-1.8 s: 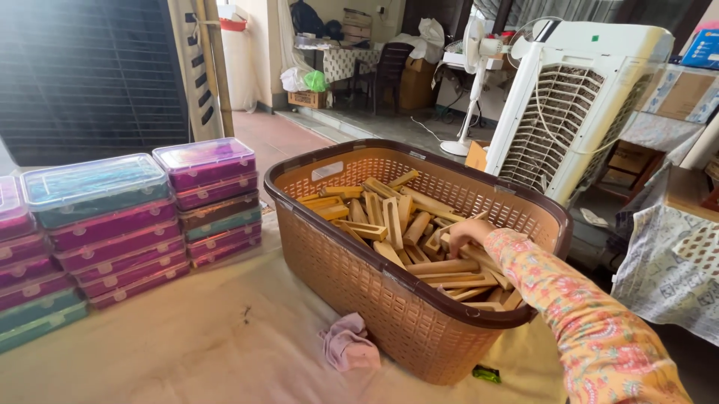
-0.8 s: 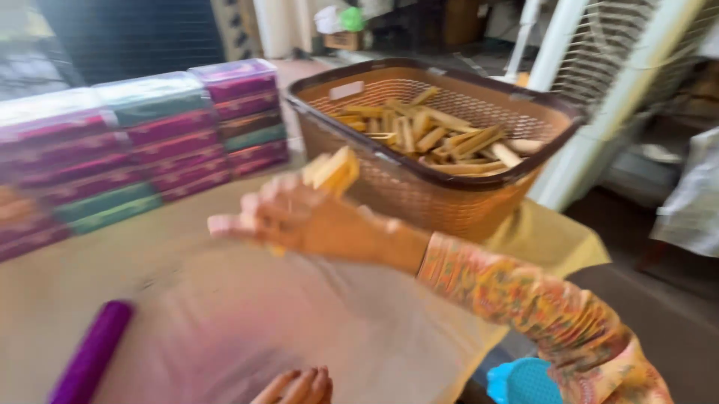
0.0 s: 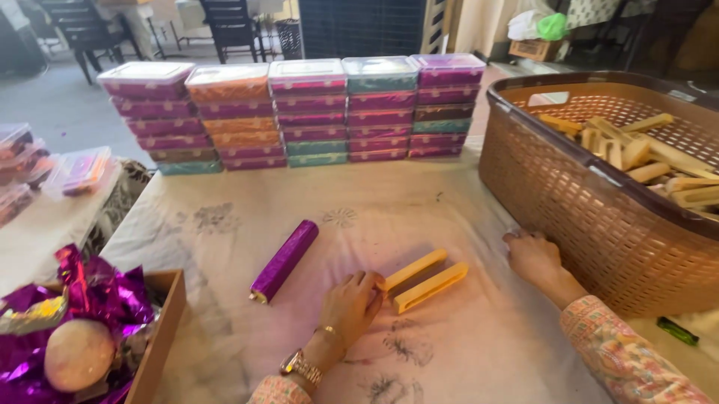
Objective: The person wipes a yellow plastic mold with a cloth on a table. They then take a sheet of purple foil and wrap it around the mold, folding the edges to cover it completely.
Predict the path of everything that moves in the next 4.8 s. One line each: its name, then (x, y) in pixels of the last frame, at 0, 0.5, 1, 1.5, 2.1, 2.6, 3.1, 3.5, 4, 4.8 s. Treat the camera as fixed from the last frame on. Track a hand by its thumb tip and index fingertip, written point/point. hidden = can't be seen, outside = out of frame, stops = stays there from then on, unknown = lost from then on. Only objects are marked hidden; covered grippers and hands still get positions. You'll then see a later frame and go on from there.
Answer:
yellow slotted plastic mold: (431, 287) (424, 301) (412, 297) (412, 299) (411, 295) (410, 298) (416, 291) (419, 287) (412, 295) (421, 283)
yellow slotted plastic mold: (413, 270) (389, 273) (386, 279) (393, 274) (392, 274) (389, 267) stops
small pink cloth: (521, 236) (423, 255) (419, 264) (415, 274) (421, 264) (410, 277) (400, 284) (395, 292) (425, 264) (387, 294)
left hand: (381, 296)/(380, 284) (406, 313)/(415, 288) (391, 321)/(384, 298) (396, 326)/(382, 310) (395, 329)/(380, 310) (396, 328)/(379, 306) (391, 325)/(379, 303) stops
right hand: (511, 255)/(506, 244) (438, 276)/(428, 267) (433, 287)/(422, 277) (431, 307)/(420, 294) (433, 289)/(425, 277) (425, 302)/(411, 286) (417, 314)/(402, 304) (408, 326)/(392, 309) (441, 287)/(427, 278) (407, 325)/(387, 306)

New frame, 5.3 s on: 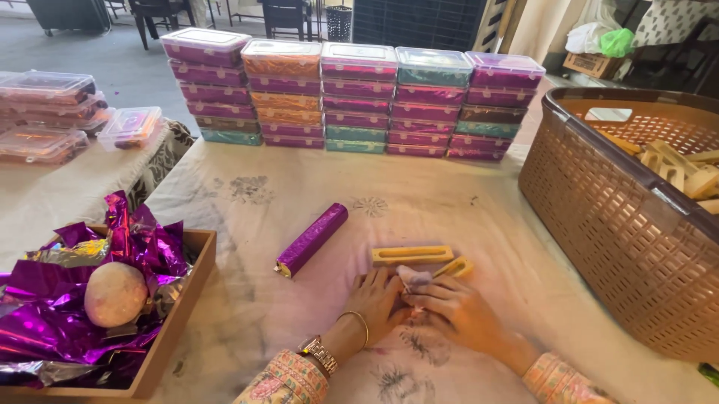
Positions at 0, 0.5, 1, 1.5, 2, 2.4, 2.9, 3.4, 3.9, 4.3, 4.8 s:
small pink cloth: (413, 282) (419, 288) (420, 282) (421, 287) (431, 264) (412, 275) (418, 281) (421, 284) (411, 274) (415, 274) (483, 259)
right hand: (428, 313)/(412, 297) (430, 310)/(421, 296) (436, 307)/(421, 290) (434, 306)/(417, 284) (445, 301)/(432, 284) (425, 318)/(409, 291) (430, 308)/(419, 296) (427, 303)/(412, 279) (430, 315)/(407, 289) (433, 309)/(413, 288) (494, 253)/(484, 232)

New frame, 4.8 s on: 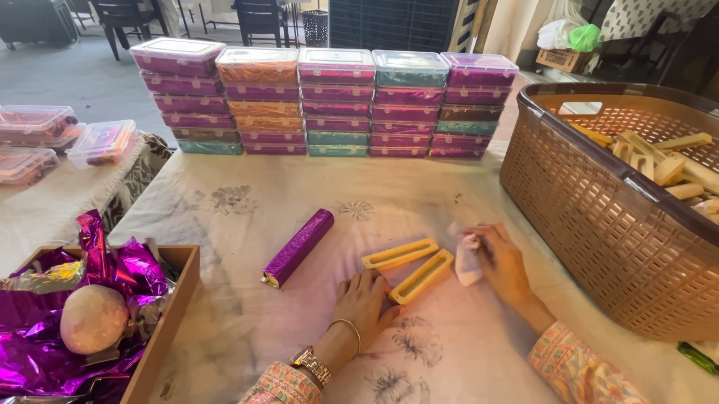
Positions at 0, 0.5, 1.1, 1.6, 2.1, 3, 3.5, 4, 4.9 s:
small pink cloth: (466, 256) (446, 258) (406, 296) (403, 294) (391, 293) (467, 253) (463, 251) (426, 265) (396, 302)
right hand: (477, 250)/(466, 230) (448, 293)/(434, 270) (414, 313)/(399, 292) (417, 309)/(398, 281) (416, 316)/(394, 291) (484, 259)/(473, 253) (474, 257)/(472, 248) (442, 282)/(426, 269) (411, 320)/(394, 298)

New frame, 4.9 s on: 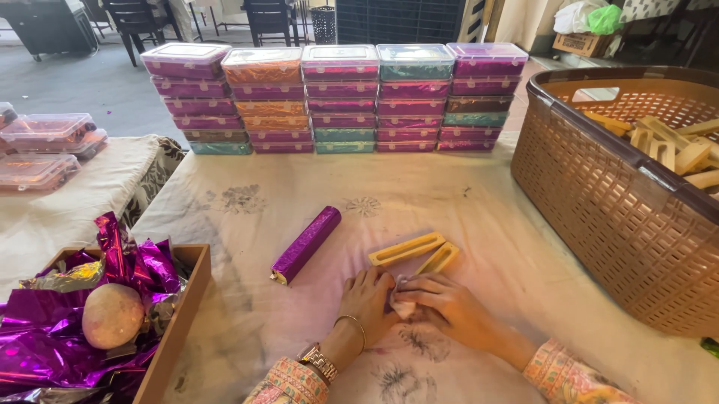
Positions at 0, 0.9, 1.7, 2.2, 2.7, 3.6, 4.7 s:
small pink cloth: (402, 299) (477, 253) (437, 258) (421, 271) (400, 285) (441, 251) (426, 265)
left hand: (399, 314)/(392, 286) (398, 304)/(392, 283) (400, 295)/(394, 284) (398, 300)/(393, 285) stops
right hand: (417, 316)/(400, 294) (473, 259)/(474, 253) (445, 279)/(432, 263) (433, 292)/(417, 276) (421, 311)/(399, 291) (451, 270)/(439, 252) (439, 285)/(422, 268)

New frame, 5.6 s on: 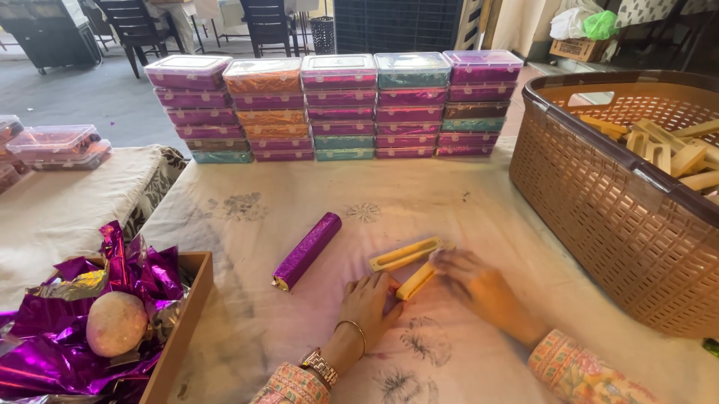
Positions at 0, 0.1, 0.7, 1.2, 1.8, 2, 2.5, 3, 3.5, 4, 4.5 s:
yellow slotted plastic mold: (424, 274) (426, 270) (428, 270) (425, 274) (424, 274) (428, 269) (426, 284) (436, 284) (430, 288) (433, 287) (429, 291)
small pink cloth: (438, 259) (416, 277) (410, 283) (435, 264) (429, 268) (410, 281) (432, 263) (428, 281) (440, 270) (458, 262) (434, 275)
left hand: (401, 307)/(394, 291) (401, 307)/(393, 290) (402, 307)/(395, 291) (401, 308)/(394, 291) (402, 308)/(394, 292) (401, 308)/(395, 291) (400, 305)/(407, 290) (418, 319)/(408, 299) (416, 320)/(405, 290) stops
right hand: (448, 283)/(437, 266) (432, 300)/(415, 282) (428, 311)/(409, 291) (445, 286)/(432, 267) (443, 291)/(427, 274) (428, 305)/(407, 288) (445, 283)/(432, 260) (442, 300)/(428, 287) (451, 291)/(440, 278) (463, 275)/(456, 264) (447, 293)/(435, 285)

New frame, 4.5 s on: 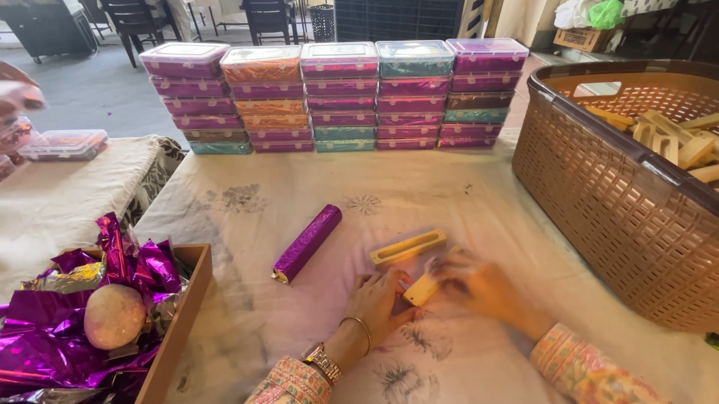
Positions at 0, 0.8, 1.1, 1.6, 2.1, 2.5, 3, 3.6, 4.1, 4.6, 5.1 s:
yellow slotted plastic mold: (430, 283) (431, 279) (439, 270) (437, 274) (432, 280) (431, 281) (436, 274) (438, 271) (440, 271) (435, 276) (431, 277)
small pink cloth: (436, 267) (450, 257) (414, 293) (424, 285) (445, 264) (435, 264) (420, 282) (415, 291) (413, 292) (430, 274) (446, 262)
right hand: (449, 285)/(436, 277) (459, 274)/(450, 262) (427, 316)/(415, 303) (434, 309)/(427, 298) (453, 282)/(445, 272) (448, 281)/(436, 270) (431, 304)/(419, 291) (428, 311)/(416, 297) (428, 314)/(411, 301) (443, 296)/(434, 286) (451, 283)/(447, 273)

